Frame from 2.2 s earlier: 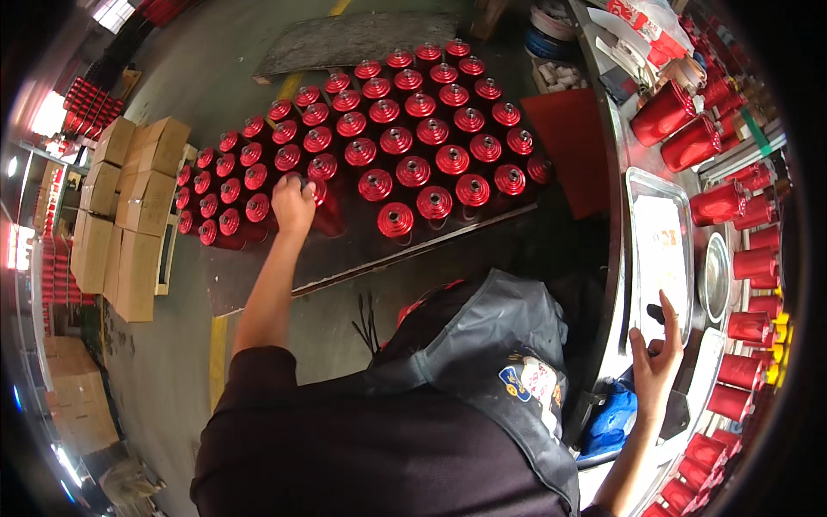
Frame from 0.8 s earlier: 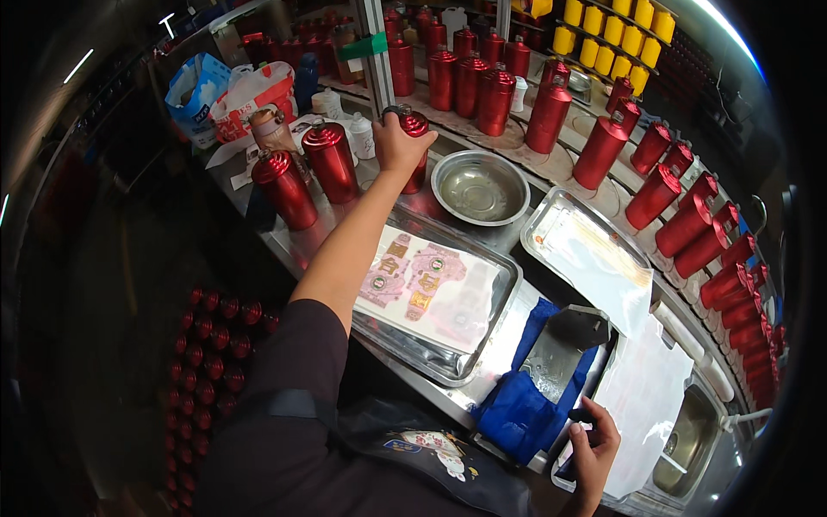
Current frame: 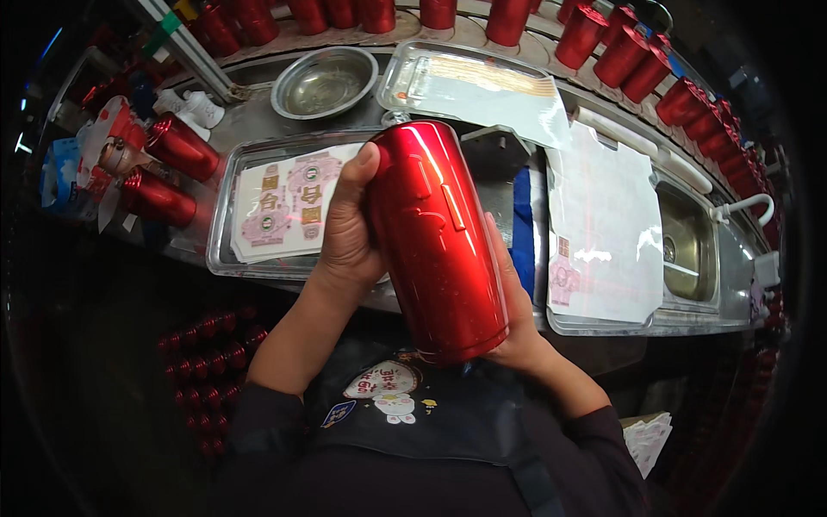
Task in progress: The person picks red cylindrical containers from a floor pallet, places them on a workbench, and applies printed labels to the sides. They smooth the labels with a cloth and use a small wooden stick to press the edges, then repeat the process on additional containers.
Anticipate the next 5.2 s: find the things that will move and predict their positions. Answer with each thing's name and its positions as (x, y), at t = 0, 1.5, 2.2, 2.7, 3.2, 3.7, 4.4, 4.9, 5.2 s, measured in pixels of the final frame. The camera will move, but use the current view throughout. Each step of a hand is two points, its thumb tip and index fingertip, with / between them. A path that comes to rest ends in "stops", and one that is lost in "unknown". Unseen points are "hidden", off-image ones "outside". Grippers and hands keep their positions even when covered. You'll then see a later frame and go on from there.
red metallic bottle: (437, 240) (500, 232) (500, 232) (500, 232) (498, 228) (508, 229) (500, 226) stops
pink decal label with gold characters: (311, 191) (311, 191) (369, 179) (361, 168) (322, 223) (512, 260) (502, 224) stops
left hand: (360, 147)/(426, 147) (310, 206)/(307, 169) (375, 172)/(369, 148) (376, 144)/(370, 138) (324, 224)/(324, 194) (507, 213)/(515, 171) (491, 161)/(490, 145) (482, 265)/(456, 200) (480, 264)/(461, 202)
right hand: (438, 330)/(490, 214) (556, 288)/(562, 255) (554, 280)/(557, 249) (554, 281)/(556, 250) (498, 321)/(531, 241) (532, 304)/(537, 235) (490, 290)/(529, 221) (501, 249)/(514, 172) (498, 249)/(510, 171)

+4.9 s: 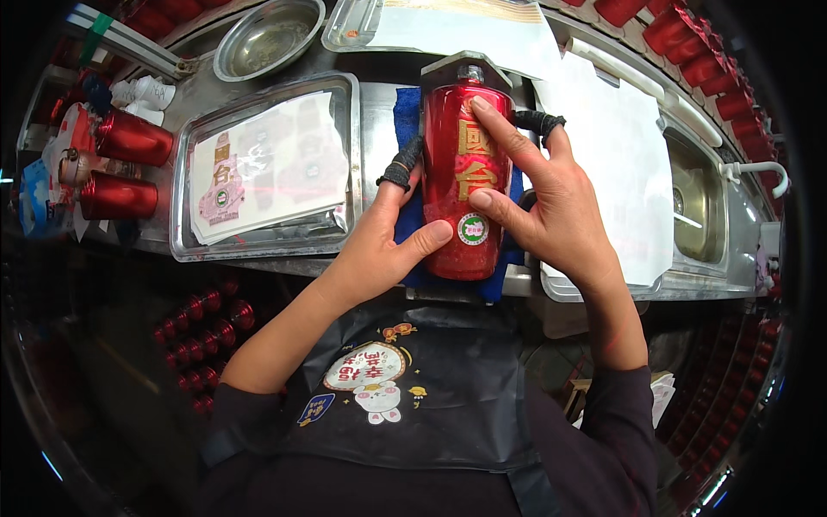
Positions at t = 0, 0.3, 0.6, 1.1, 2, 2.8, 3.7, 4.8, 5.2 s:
dark blue squeegee card: hidden hidden hidden hidden (535, 229) (525, 237) (528, 254) (525, 257) (527, 244)
left hand: (453, 224)/(420, 144) (452, 222)/(427, 146) (437, 206)/(432, 151) (444, 199)/(425, 137) (465, 182)/(426, 161) (469, 176)/(436, 143) (467, 209)/(431, 155) (465, 220)/(426, 160) (465, 208)/(427, 139)
right hand: (477, 202)/(487, 105) (474, 203)/(483, 104) (473, 207)/(486, 101) (484, 194)/(499, 96) (506, 156)/(517, 101) (501, 162)/(507, 125) (498, 197)/(511, 134) (491, 212)/(509, 136) (500, 183)/(510, 132)

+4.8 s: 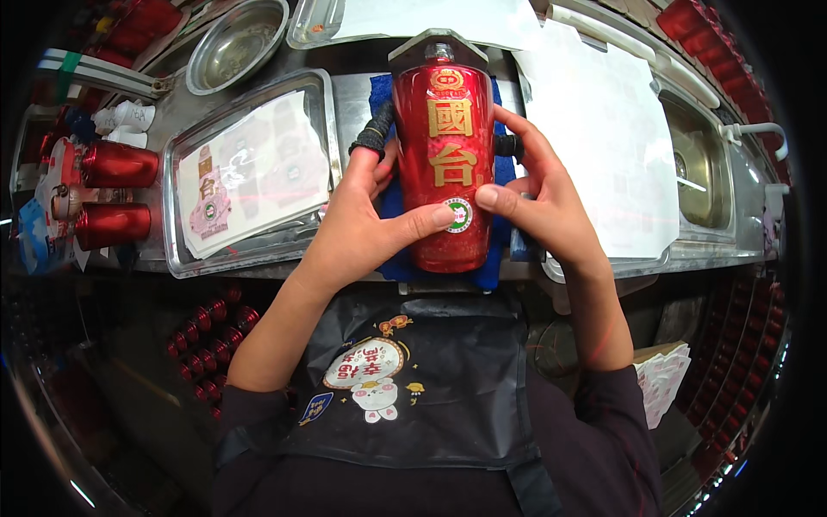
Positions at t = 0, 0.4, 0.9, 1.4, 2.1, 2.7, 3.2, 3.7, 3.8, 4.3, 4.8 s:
dark blue squeegee card: (519, 240) (520, 226) (517, 189) (501, 183) (503, 198) (511, 211) (515, 281) (553, 221) (546, 179) (490, 48) (548, 112)
left hand: (449, 209)/(406, 149) (448, 196)/(404, 126) (434, 124)/(403, 106) (443, 107)/(418, 84) (461, 96)/(419, 82) (459, 131)/(406, 107) (430, 224)/(398, 144) (441, 235)/(399, 145) (447, 241)/(401, 145) (449, 247)/(402, 150) (469, 155)/(448, 125)
right hand: (478, 197)/(492, 114) (484, 165)/(492, 110) (480, 114)/(486, 96) (466, 104)/(487, 91) (465, 130)/(492, 90) (478, 142)/(491, 101) (479, 229)/(497, 155) (536, 173)/(530, 140) (551, 170)/(546, 135) (481, 60)/(482, 22) (541, 106)/(558, 76)

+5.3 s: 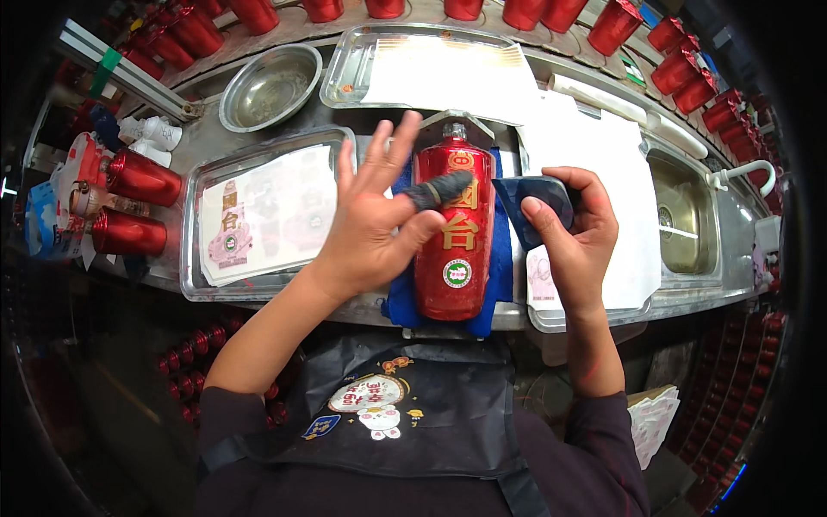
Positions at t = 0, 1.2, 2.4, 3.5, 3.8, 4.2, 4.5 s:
pink decal label with gold characters: (460, 220) (456, 218) (457, 217) (479, 219) (478, 225) (471, 218) (475, 228)
dark blue squeegee card: (532, 207) (498, 237) (531, 261) (435, 324) (450, 311) (465, 276) (432, 327)
left hand: (443, 219)/(434, 200) (448, 249)/(421, 195) (461, 276)/(468, 248) (432, 301)/(430, 236) (444, 298)/(430, 234) (447, 298)/(423, 228) (442, 302)/(415, 226)
right hand: (528, 204)/(544, 175) (495, 237)/(508, 222) (530, 249)/(544, 236) (446, 324)/(449, 309) (458, 319)/(447, 309) (459, 275)/(452, 258) (443, 310)/(436, 312)

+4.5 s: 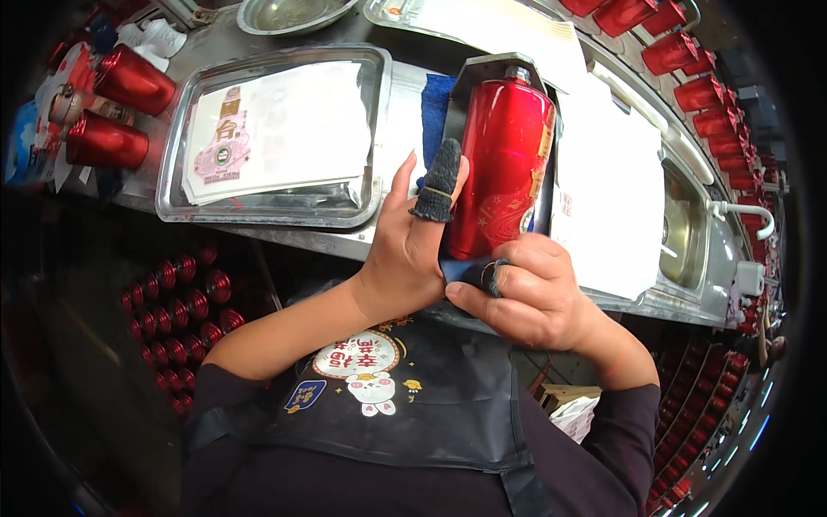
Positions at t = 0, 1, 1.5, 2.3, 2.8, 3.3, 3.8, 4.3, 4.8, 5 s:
pink decal label with gold characters: (539, 168) (515, 158) (509, 158) (512, 154) (515, 156) (498, 150) hidden hidden hidden hidden
dark blue squeegee card: (468, 274) (540, 244) (545, 240) (579, 230) (465, 268) (562, 209) (603, 156) (573, 77) (588, 80) (613, 106)
thin gold strip: hidden hidden hidden hidden hidden hidden hidden (525, 36) (542, 22) (589, 27)
left hand: (466, 251)/(464, 157) (484, 235)/(484, 157) (492, 145)/(481, 123) (504, 211)/(493, 190) (393, 253)/(406, 188) (451, 238)/(454, 184) (483, 266)/(534, 206) (476, 181)/(469, 84) outside (599, 1)/(576, 16)
right hand: (479, 256)/(479, 256) (520, 246)/(540, 233) (523, 239)/(549, 224) (567, 225)/(583, 217) (481, 279)/(480, 270) (556, 201)/(562, 202) (607, 97)/(596, 112) (556, 47)/(564, 58) (578, 29)/(578, 32) (610, 37)/(606, 40)

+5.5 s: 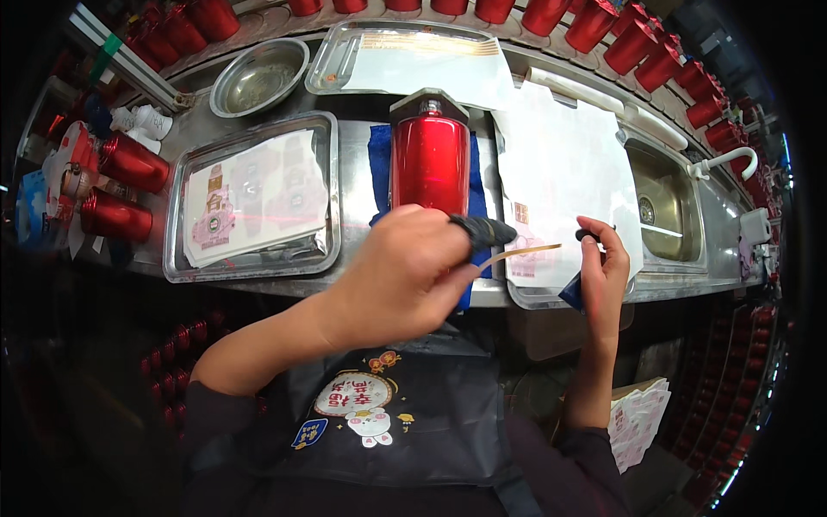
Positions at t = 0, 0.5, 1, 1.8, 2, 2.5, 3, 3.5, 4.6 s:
red metallic bottle: (430, 181) (430, 181) (430, 181) (430, 181) (427, 197) stops
pink decal label with gold characters: hidden hidden hidden hidden hidden hidden (453, 231) (452, 191) (411, 182)
dark blue squeegee card: (574, 292) (497, 351) (502, 329) (486, 329) (478, 327) (491, 326) (499, 342) (488, 332) (488, 336)
thin gold strip: (519, 251) (438, 298) (434, 272) (433, 272) (429, 273) (443, 271) (440, 277) (439, 275) (451, 273)
left hand: (455, 266)/(486, 234) (408, 299)/(407, 259) (390, 270)/(379, 232) (406, 301)/(400, 265) (395, 296)/(391, 277) (416, 296)/(414, 292) (408, 283)/(410, 274) (416, 281)/(411, 276) (431, 277)/(442, 272)
right hand: (583, 240)/(575, 223) (468, 296)/(471, 303) (478, 269)/(479, 277) (457, 269)/(470, 278) (449, 273)/(467, 279) (468, 269)/(471, 273) (472, 282)/(475, 287) (463, 276)/(468, 281) (464, 279)/(467, 283)

